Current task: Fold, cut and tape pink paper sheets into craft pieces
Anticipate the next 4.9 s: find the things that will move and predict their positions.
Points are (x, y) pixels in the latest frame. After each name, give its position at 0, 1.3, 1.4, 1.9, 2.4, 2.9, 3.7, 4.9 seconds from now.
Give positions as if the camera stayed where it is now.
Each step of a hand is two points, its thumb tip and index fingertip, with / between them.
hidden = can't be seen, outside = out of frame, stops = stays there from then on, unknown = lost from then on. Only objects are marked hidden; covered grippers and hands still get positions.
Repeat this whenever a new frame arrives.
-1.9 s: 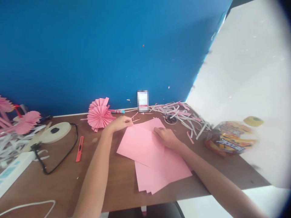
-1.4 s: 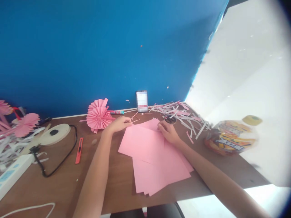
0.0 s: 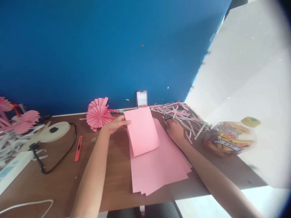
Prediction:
folded pink paper sheet: (142, 131) (135, 130) (135, 129) (128, 130) (149, 131) (143, 135) (147, 143) (144, 147)
black-handled scissors: (168, 119) (168, 119) (168, 119) (165, 121) (166, 121) (170, 118) (156, 126) (159, 122)
left hand: (132, 122)/(133, 119) (127, 106)/(137, 113) (126, 104)/(136, 112) (124, 107)/(129, 111) (138, 110)/(143, 120) (136, 115)/(138, 115) (139, 127)/(145, 120) (140, 116)/(140, 121)
right hand: (169, 124)/(167, 123) (170, 126)/(169, 124) (171, 125)/(168, 122) (165, 123)/(167, 116) (164, 123)/(167, 118) (168, 120)/(174, 111) (155, 132)/(151, 122) (160, 126)/(152, 123)

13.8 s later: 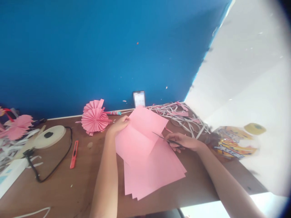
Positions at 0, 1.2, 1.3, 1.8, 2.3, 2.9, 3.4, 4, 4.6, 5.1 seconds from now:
left hand: (130, 122)/(130, 122) (130, 114)/(129, 115) stops

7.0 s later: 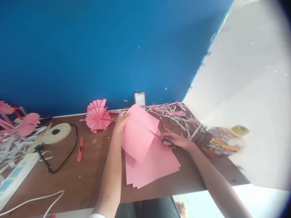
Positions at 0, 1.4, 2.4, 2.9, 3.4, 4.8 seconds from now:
left hand: (131, 113)/(130, 114) (132, 111)/(131, 112) (132, 112)/(131, 112) (132, 112)/(131, 111) (132, 112)/(131, 111) (131, 119)/(130, 112)

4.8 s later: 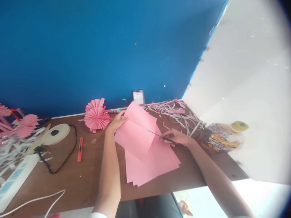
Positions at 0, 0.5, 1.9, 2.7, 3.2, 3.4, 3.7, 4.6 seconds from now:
folded pink paper sheet: (137, 130) (139, 129) (140, 130) (142, 130) (146, 130) stops
left hand: (129, 118)/(129, 111) (132, 117)/(131, 110) (135, 117)/(135, 110) (137, 120)/(136, 112) (141, 120)/(140, 113) stops

